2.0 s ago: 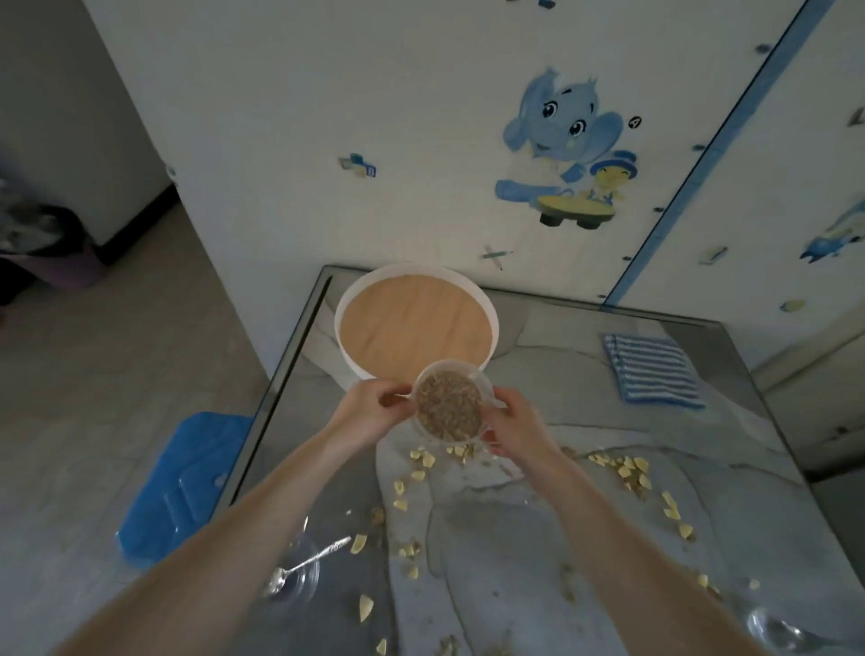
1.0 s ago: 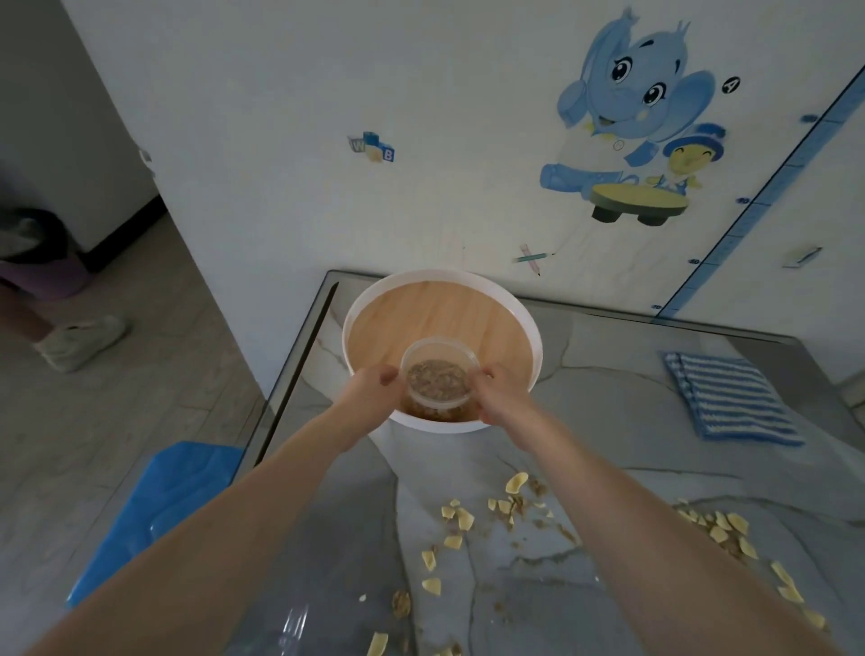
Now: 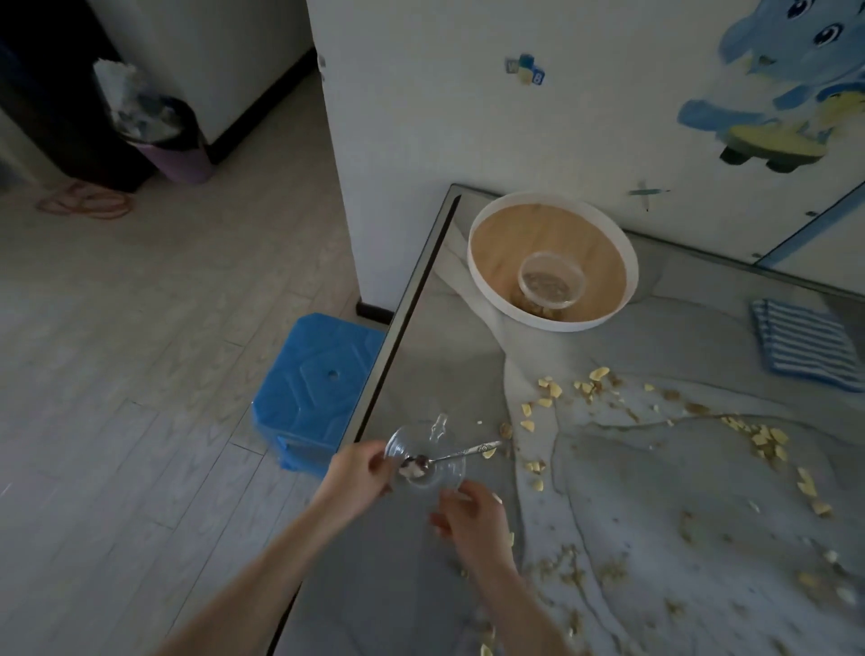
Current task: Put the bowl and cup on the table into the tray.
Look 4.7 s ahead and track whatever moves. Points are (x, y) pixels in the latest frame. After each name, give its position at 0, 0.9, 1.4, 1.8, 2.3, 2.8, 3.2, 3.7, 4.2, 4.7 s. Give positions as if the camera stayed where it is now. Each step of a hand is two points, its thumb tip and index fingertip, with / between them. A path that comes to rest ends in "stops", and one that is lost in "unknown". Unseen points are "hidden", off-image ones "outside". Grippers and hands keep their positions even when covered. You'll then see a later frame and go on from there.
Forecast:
small glass teacup with spoon: (424, 456) (509, 232) (500, 238) stops
small glass teacup with spoon: hidden hidden hidden hidden hidden outside outside outside (632, 462) (638, 280)
left hand: (398, 457)/(398, 472) (486, 295)/(482, 298) (498, 292)/(488, 290) (495, 294)/(488, 295) (517, 324)/(521, 328) (651, 588)/(642, 600) outside outside (601, 433)/(605, 435) (513, 304)/(510, 309)
right hand: (442, 494)/(437, 497) (538, 244)/(532, 244) (506, 245)/(506, 244) unknown

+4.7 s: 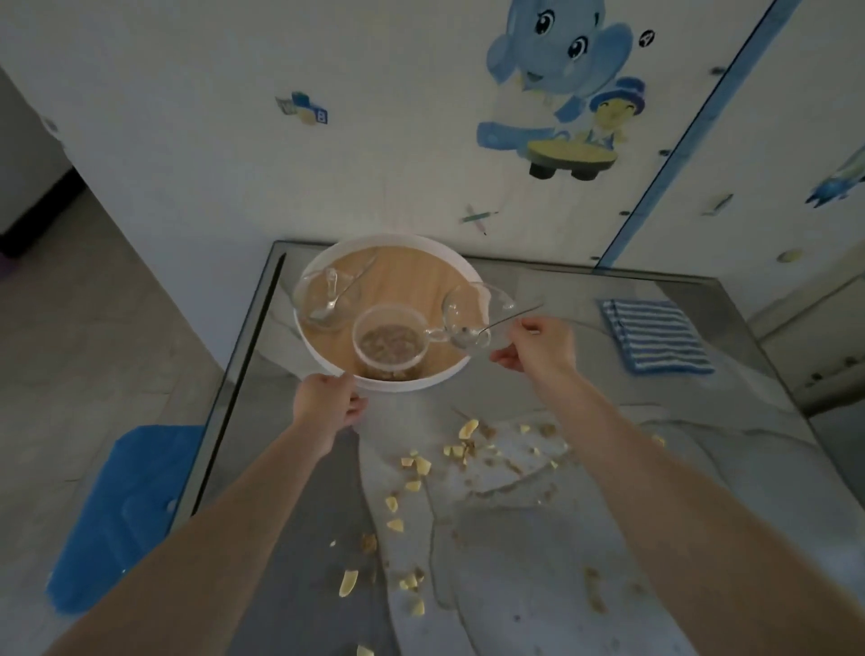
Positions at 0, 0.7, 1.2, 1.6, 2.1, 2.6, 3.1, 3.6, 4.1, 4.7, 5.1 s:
small glass teacup with spoon: (474, 318) (453, 303) stops
tall drinking glass with long spoon: outside outside outside outside outside outside (637, 433) (444, 326) (415, 216) (399, 239) (398, 242)
left hand: (351, 374)/(352, 379) (354, 371)/(351, 376) (357, 373)/(353, 382) (521, 455)/(516, 453) (845, 652)/(799, 581) outside/(817, 526) (667, 503)/(612, 421) (381, 393)/(372, 376) (342, 362)/(318, 355) stops
right hand: (514, 328)/(510, 333) (480, 312)/(472, 321) (504, 337)/(497, 337) (662, 525)/(660, 517) outside outside (673, 461)/(682, 420) (440, 323)/(457, 302) (405, 197)/(432, 190) (386, 224)/(413, 215) (402, 227)/(441, 208)

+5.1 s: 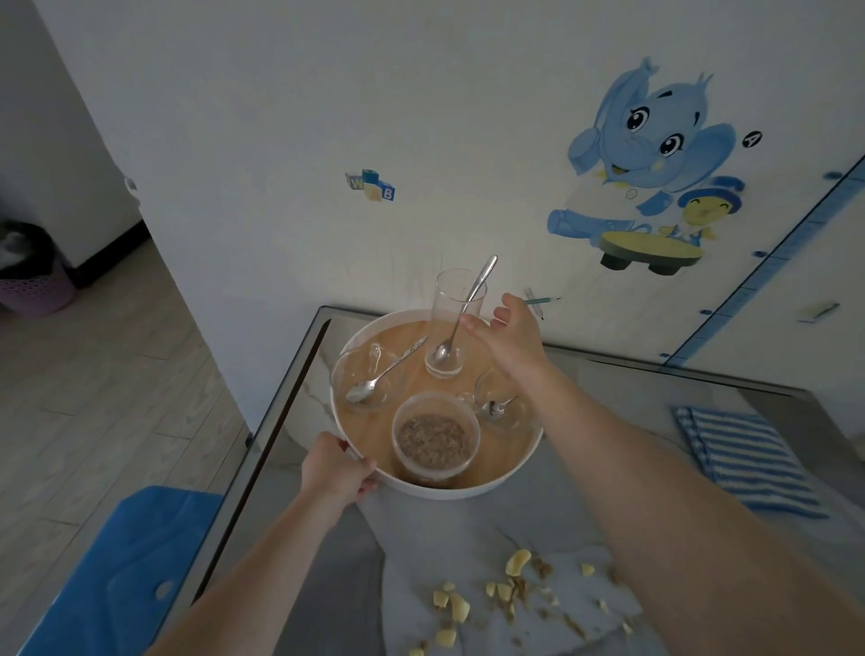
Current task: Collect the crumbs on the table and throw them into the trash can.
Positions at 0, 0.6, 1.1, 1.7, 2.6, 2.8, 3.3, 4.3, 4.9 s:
handful of yellow crumbs: (440, 631) (440, 631) (440, 631) outside outside outside outside outside outside
left hand: (374, 459)/(354, 444) (309, 601)/(325, 605) outside outside outside outside outside outside outside
right hand: (462, 313)/(504, 294) (477, 534)/(472, 543) outside/(414, 626) outside outside outside outside outside outside

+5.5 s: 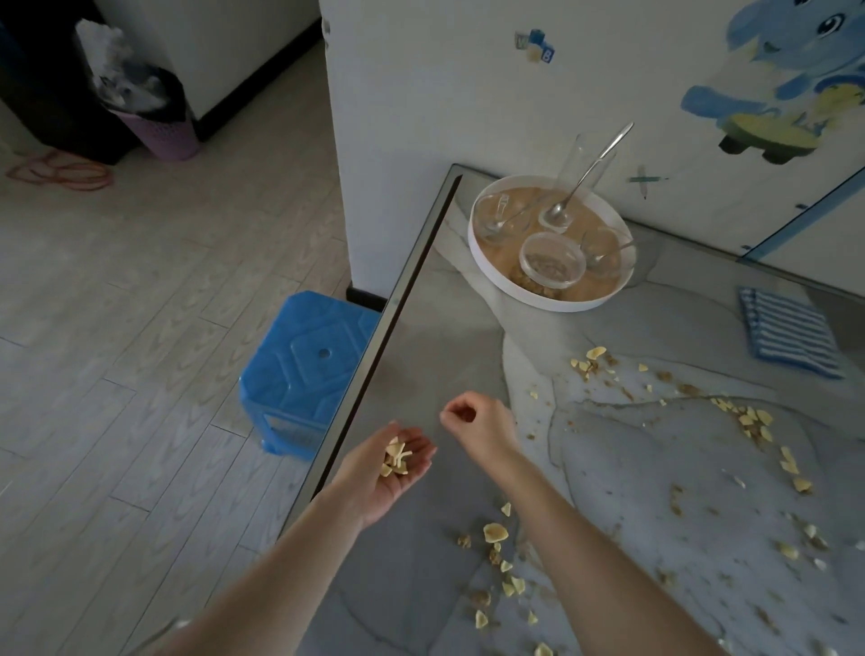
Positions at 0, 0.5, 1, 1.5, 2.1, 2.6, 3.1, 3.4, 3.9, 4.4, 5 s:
handful of yellow crumbs: (395, 457) (437, 495) (419, 540) (453, 582) (425, 582) (459, 587) (481, 599) (469, 602) (472, 615) (429, 565) (429, 549)
left hand: (402, 425)/(423, 438) (447, 458)/(468, 472) (429, 496)/(453, 513) (461, 533)/(485, 552) (432, 533)/(455, 554) (461, 543)/(489, 563) (484, 550)/(510, 578) (471, 554)/(497, 579) (482, 563)/(506, 590) (427, 518)/(450, 540) (437, 505)/(457, 519)
right hand: (444, 410)/(445, 411) (509, 487)/(501, 486) (479, 547)/(477, 547) (511, 554)/(503, 550) (503, 590)/(488, 571) (510, 572)/(511, 579) (547, 640)/(560, 611) (507, 654)/(515, 619) (472, 620)/(471, 585) (481, 587)/(486, 563) (442, 533)/(440, 515)

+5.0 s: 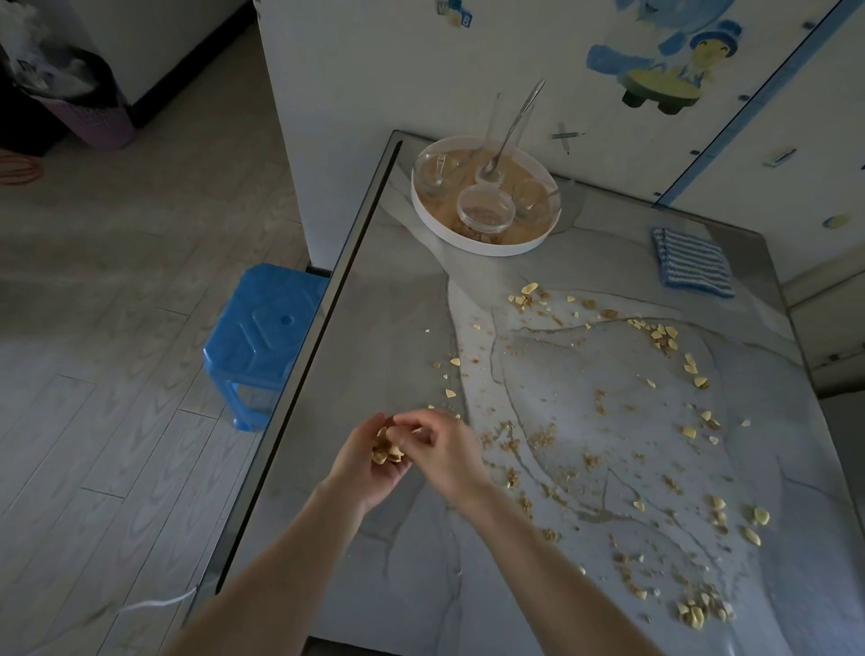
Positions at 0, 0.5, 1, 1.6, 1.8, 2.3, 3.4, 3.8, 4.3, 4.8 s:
handful of yellow crumbs: (387, 448) (365, 429) (390, 411) (390, 399) (392, 393) (458, 365) (491, 320) (517, 319) (517, 307) (524, 315)
left hand: (392, 414)/(409, 420) (370, 401)/(382, 405) (396, 387)/(407, 389) (396, 373)/(405, 377) (398, 367)/(407, 370) (469, 342)/(482, 343) (490, 302)/(505, 303) (520, 301)/(532, 296) (520, 290)/(534, 290) (526, 296)/(542, 299)
right hand: (394, 426)/(393, 416) (419, 440)/(417, 439) (459, 374)/(456, 362) (432, 409)/(428, 404) (446, 407)/(443, 405) (460, 354)/(456, 343) (536, 307)/(531, 309) (520, 297)/(515, 290) (563, 299)/(572, 284) (567, 316)/(561, 318)

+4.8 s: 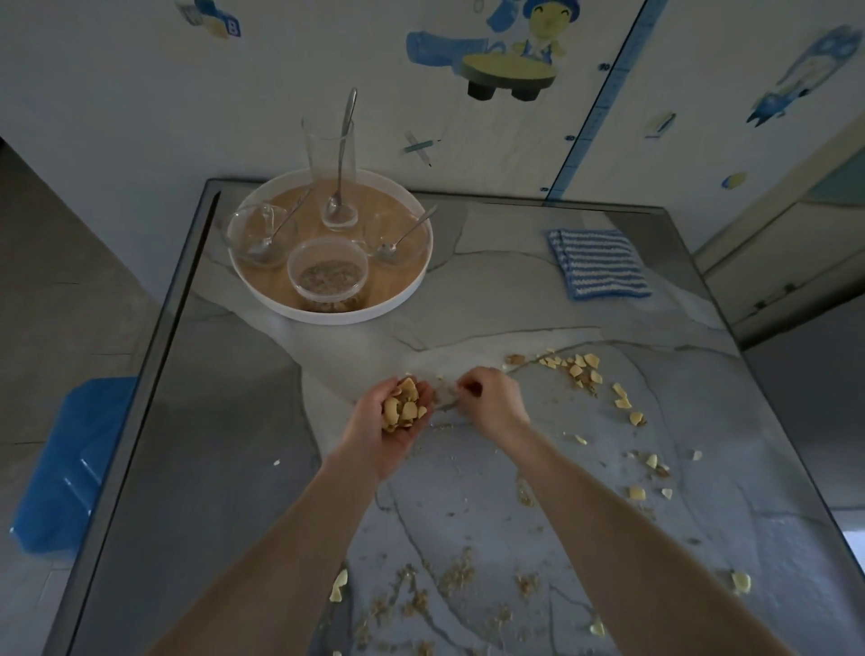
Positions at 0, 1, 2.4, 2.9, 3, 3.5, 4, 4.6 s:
handful of yellow crumbs: (403, 406) (471, 396) (543, 406) (585, 430) (611, 435) (782, 544) outside outside
left hand: (401, 378)/(420, 379) (467, 370)/(485, 368) (535, 378)/(558, 377) (580, 395)/(608, 401) (597, 402)/(629, 408) (761, 494)/(817, 516) outside outside
right hand: (463, 383)/(458, 384) (519, 362)/(509, 352) (588, 372)/(579, 367) (623, 407)/(609, 394) (684, 401)/(670, 405) (834, 518)/(828, 523) outside outside

